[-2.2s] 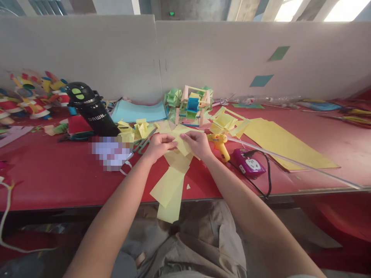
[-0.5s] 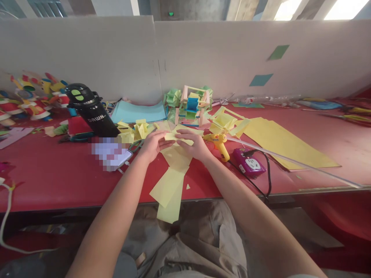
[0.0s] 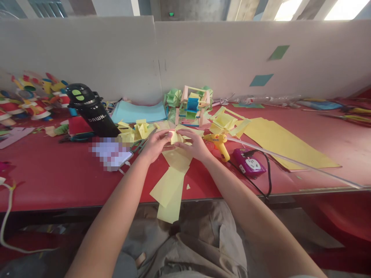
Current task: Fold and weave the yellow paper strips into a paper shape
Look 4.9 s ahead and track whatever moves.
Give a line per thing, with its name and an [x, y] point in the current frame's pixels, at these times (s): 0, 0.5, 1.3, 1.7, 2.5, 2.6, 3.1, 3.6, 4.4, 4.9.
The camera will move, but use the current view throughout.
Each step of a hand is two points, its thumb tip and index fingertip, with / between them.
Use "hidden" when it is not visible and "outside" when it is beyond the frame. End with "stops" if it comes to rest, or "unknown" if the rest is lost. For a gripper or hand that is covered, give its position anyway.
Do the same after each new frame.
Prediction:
left hand: [173, 133]/[174, 131] [170, 134]/[168, 131] [168, 130]/[167, 131] [175, 141]/[165, 126] [170, 139]/[166, 135] [170, 139]/[166, 135] [171, 138]/[168, 132] [175, 137]/[174, 133] [176, 139]/[176, 137] [176, 142]/[175, 136]
right hand: [174, 143]/[174, 132] [175, 145]/[180, 141] [181, 135]/[182, 137] [185, 134]/[186, 130] [184, 135]/[185, 137] [184, 135]/[184, 137] [182, 137]/[184, 131] [179, 141]/[174, 138] [177, 143]/[171, 140] [175, 146]/[169, 136]

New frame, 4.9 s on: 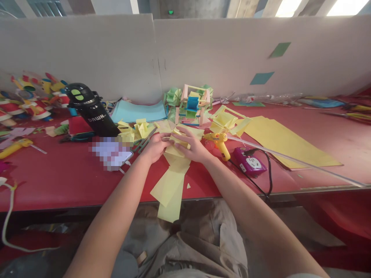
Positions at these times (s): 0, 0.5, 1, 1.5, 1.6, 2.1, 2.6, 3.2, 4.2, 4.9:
folded yellow paper strip: [179, 141] [177, 137] [175, 140] [175, 144] [174, 143] [181, 139] [183, 138] [178, 137] [183, 129] [175, 131]
left hand: [176, 141]/[175, 135] [171, 138]/[171, 131] [175, 137]/[172, 136] [174, 138]/[174, 134] [173, 137]/[173, 134] [178, 142]/[179, 136] [181, 143]/[184, 137] [185, 142]/[185, 131] [178, 136]/[176, 132] [182, 139]/[179, 132]
right hand: [175, 145]/[169, 135] [178, 138]/[179, 124] [175, 145]/[173, 133] [176, 148]/[169, 136] [176, 146]/[170, 135] [186, 138]/[185, 134] [188, 137]/[186, 133] [185, 135]/[177, 130] [188, 128]/[186, 133] [180, 134]/[181, 134]

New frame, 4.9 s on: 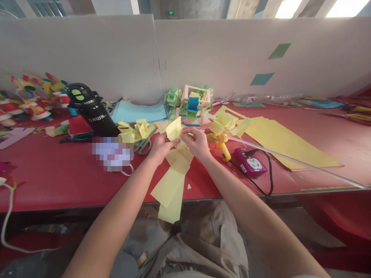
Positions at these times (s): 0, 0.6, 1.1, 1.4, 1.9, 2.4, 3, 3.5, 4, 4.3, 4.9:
folded yellow paper strip: [175, 131] [180, 135] [177, 135] [177, 136] [176, 137] [176, 138] [177, 138] [173, 139] stops

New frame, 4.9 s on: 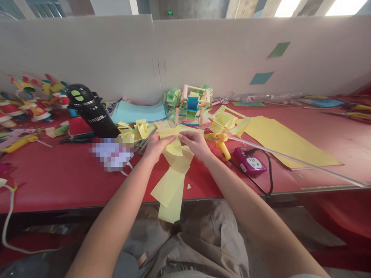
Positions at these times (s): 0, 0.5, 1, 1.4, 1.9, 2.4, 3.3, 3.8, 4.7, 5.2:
folded yellow paper strip: [172, 139] [171, 138] [171, 138] [177, 136] [179, 134] [181, 131] [176, 131] [171, 130] [177, 131] [177, 134]
left hand: [176, 137]/[174, 132] [177, 136]/[174, 132] [178, 137]/[175, 132] [180, 140]/[177, 134] [178, 137]/[175, 133] [175, 135]/[174, 132] [169, 137]/[170, 130] [165, 134]/[165, 127] [169, 130]/[167, 132] [174, 135]/[172, 133]
right hand: [178, 135]/[176, 136] [177, 138]/[176, 136] [177, 136]/[177, 137] [182, 131]/[184, 136] [187, 127]/[187, 131] [189, 126]/[189, 131] [183, 130]/[183, 133] [179, 133]/[181, 136] [185, 129]/[187, 132] [183, 131]/[188, 136]

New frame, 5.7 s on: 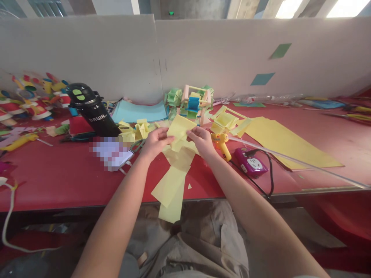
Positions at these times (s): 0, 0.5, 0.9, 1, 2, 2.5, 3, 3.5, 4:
folded yellow paper strip: [180, 131] [177, 133] [171, 141] [170, 141] [179, 140] [179, 141] [176, 139] [173, 137] [181, 139]
left hand: [176, 137]/[173, 130] [171, 136]/[172, 133] [167, 135]/[163, 128] [166, 136]/[162, 128] [178, 139]/[175, 134] [175, 134]/[174, 134] [170, 130]/[171, 129] [167, 126]/[163, 126] [180, 134]/[178, 134]
right hand: [186, 130]/[189, 135] [185, 131]/[187, 134] [180, 142]/[176, 141] [180, 142]/[176, 141] [181, 135]/[187, 137] [182, 133]/[189, 141] [178, 140]/[178, 143] [181, 136]/[181, 132] [185, 132]/[179, 131]

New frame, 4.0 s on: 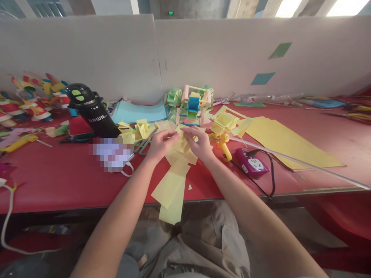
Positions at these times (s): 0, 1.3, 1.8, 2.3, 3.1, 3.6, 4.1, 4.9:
folded yellow paper strip: [181, 139] [181, 140] [180, 139] [180, 140] [177, 139] [173, 127] [178, 125] [178, 128]
left hand: [180, 135]/[178, 135] [184, 139]/[182, 135] [182, 139]/[180, 135] [181, 137]/[179, 138] [177, 132]/[175, 134] [170, 126]/[168, 128] [172, 127]/[171, 128] [173, 131]/[172, 132]
right hand: [185, 133]/[180, 131] [185, 137]/[185, 138] [184, 138]/[183, 139] [183, 137]/[181, 139] [179, 138]/[173, 137] [182, 136]/[181, 139] [179, 133]/[179, 137] [184, 131]/[184, 137]

